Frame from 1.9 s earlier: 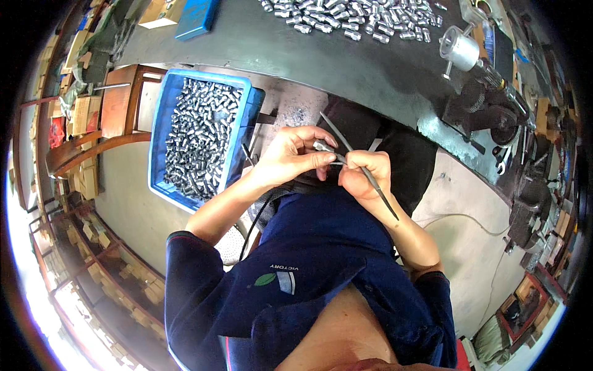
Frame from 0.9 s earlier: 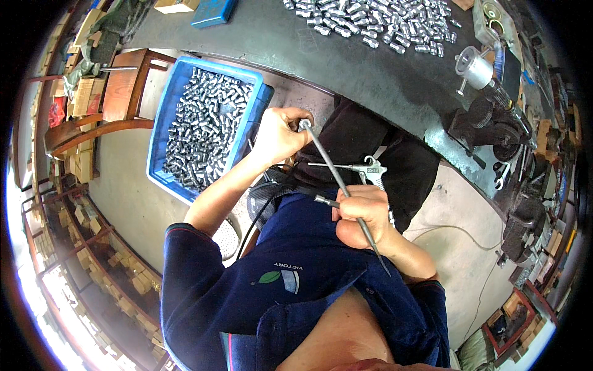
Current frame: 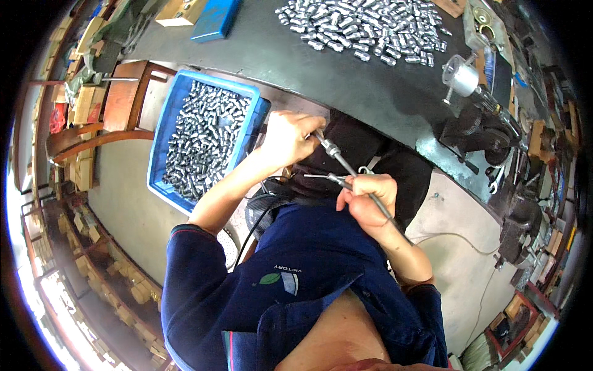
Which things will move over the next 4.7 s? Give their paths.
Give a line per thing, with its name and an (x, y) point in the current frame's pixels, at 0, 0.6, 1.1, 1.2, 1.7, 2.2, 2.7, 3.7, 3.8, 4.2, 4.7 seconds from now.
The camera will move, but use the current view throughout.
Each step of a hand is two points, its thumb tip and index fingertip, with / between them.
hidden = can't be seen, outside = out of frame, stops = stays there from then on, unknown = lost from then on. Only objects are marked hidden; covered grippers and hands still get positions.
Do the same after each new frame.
long round metal file: (363, 185) (378, 188) (370, 191) (364, 184) (393, 190) (392, 194) (371, 191) (371, 194) (369, 193) (363, 186) (356, 183)
short dark-handled plug gauge: (344, 184) (361, 188) (349, 190) (340, 180) (380, 190) (381, 197) (360, 192) (357, 193) (352, 190) (344, 178) (342, 176)
small silver metal fitting: (329, 147) (308, 122) (310, 126) (316, 133) (339, 77) (295, 18) hidden hidden hidden hidden hidden
small silver metal fitting: hidden hidden hidden hidden hidden hidden hidden (260, 138) (292, 150) (314, 163) (326, 163)
left hand: (315, 138)/(323, 128) (305, 127)/(308, 116) (306, 131)/(314, 118) (310, 135)/(316, 125) (337, 85)/(336, 73) (306, 24)/(300, 10) (201, 159)/(204, 148) (251, 141)/(262, 130) (281, 147)/(293, 142) (310, 145)/(318, 165) (333, 163)/(337, 158)
right hand: (346, 191)/(363, 203) (362, 196)/(384, 209) (355, 211)/(375, 209) (347, 195)/(367, 199) (384, 193)/(397, 212) (377, 204)/(390, 217) (364, 205)/(381, 213) (356, 202)/(373, 209) (349, 206)/(374, 208) (339, 197)/(366, 195) (338, 195)/(356, 194)

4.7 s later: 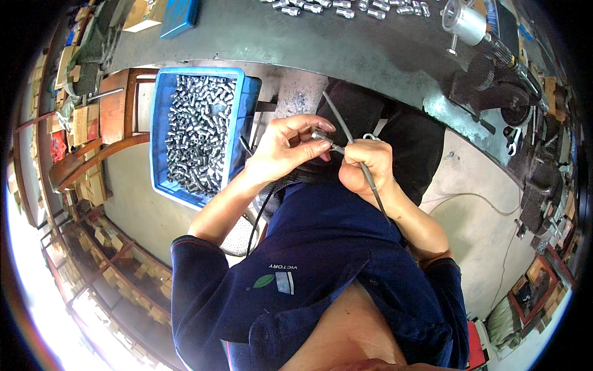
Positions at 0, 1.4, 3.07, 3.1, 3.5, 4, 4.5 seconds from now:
long round metal file: (359, 156) (367, 171) (370, 169) (370, 169) (374, 170) (377, 169) (369, 166)
short dark-handled plug gauge: (342, 150) (340, 170) (358, 173) (358, 173) (360, 172) (361, 169) (346, 159)
small silver metal fitting: (322, 138) (300, 119) hidden hidden hidden hidden hidden
small silver metal fitting: hidden hidden hidden hidden hidden (244, 128) (309, 143)
left hand: (329, 137)/(334, 131) (303, 124)/(306, 110) (219, 150)/(219, 147) (219, 150)/(219, 147) (215, 150)/(215, 148) (239, 133)/(237, 115) (295, 132)/(313, 139)
right hand: (340, 171)/(360, 169) (350, 182)/(374, 185) (367, 196)/(384, 190) (368, 196)/(384, 191) (370, 194)/(384, 190) (364, 181)/(384, 188) (343, 183)/(375, 177)

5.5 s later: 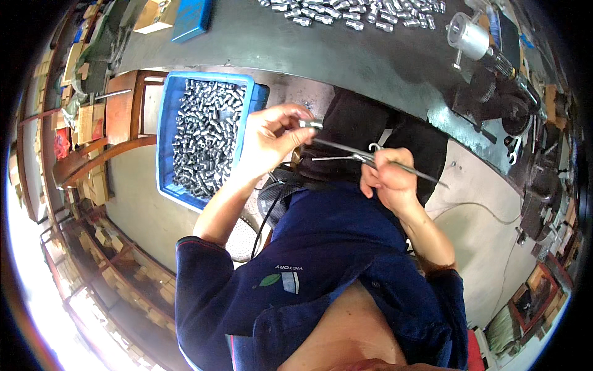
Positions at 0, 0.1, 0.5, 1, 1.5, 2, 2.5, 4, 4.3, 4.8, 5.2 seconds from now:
long round metal file: (382, 160) (395, 169) (375, 189) (370, 176) (408, 162) (396, 166) (379, 168) (372, 171) (363, 169) (384, 182) (372, 190)
short dark-handled plug gauge: (368, 162) (379, 170) (355, 192) (348, 175) (394, 163) (385, 169) (367, 171) (346, 159) (345, 160) (366, 183) (347, 191)
small silver metal fitting: (310, 124) (300, 121) (304, 128) (313, 135) (331, 17) hidden hidden hidden hidden hidden hidden
small silver metal fitting: hidden hidden hidden hidden hidden hidden hidden (317, 148) (327, 151) (304, 128) (309, 133)
left hand: (314, 136)/(313, 122) (306, 127)/(304, 117) (312, 133)/(310, 119) (317, 139)/(319, 127) (332, 24)/(334, 11) (209, 83)/(201, 96) (213, 165)/(207, 164) (309, 130)/(324, 148) (332, 153)/(336, 149) (311, 132)/(312, 119) (311, 139)/(314, 125)
right hand: (382, 170)/(392, 181) (385, 185)/(400, 192) (366, 205)/(387, 207) (356, 186)/(378, 189) (396, 169)/(414, 186) (381, 180)/(401, 189) (368, 183)/(387, 190) (352, 182)/(371, 176) (343, 185)/(365, 178) (377, 194)/(394, 200) (359, 204)/(381, 204)

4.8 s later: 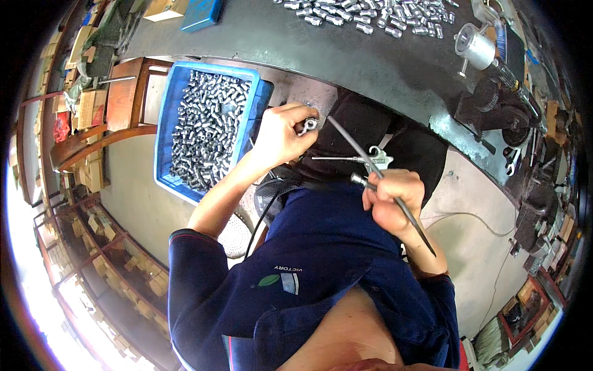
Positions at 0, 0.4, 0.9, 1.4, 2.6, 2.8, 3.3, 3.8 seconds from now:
long round metal file: (385, 184) (372, 191) (394, 174) (389, 181) (377, 180) (379, 180) (376, 182) (380, 179)
short dark-handled plug gauge: (366, 184) (347, 191) (380, 176) (377, 183) (363, 181) (364, 181) (360, 183) (361, 176)
small silver metal fitting: (308, 125) (313, 131) (326, 55) hidden hidden hidden hidden hidden
small silver metal fitting: hidden hidden hidden hidden hidden hidden (192, 136) (308, 148)
left hand: (314, 130)/(316, 117) (314, 137)/(318, 123) (325, 61)/(329, 47) (251, 38)/(249, 28) (210, 150)/(206, 150) (209, 151)/(206, 148) (200, 137)/(196, 132) (295, 134)/(314, 141)
right hand: (377, 196)/(393, 202) (358, 204)/(380, 205) (387, 178)/(399, 193) (379, 188)/(393, 202) (363, 192)/(381, 197) (364, 194)/(382, 196) (362, 201)/(380, 199) (361, 198)/(384, 195)

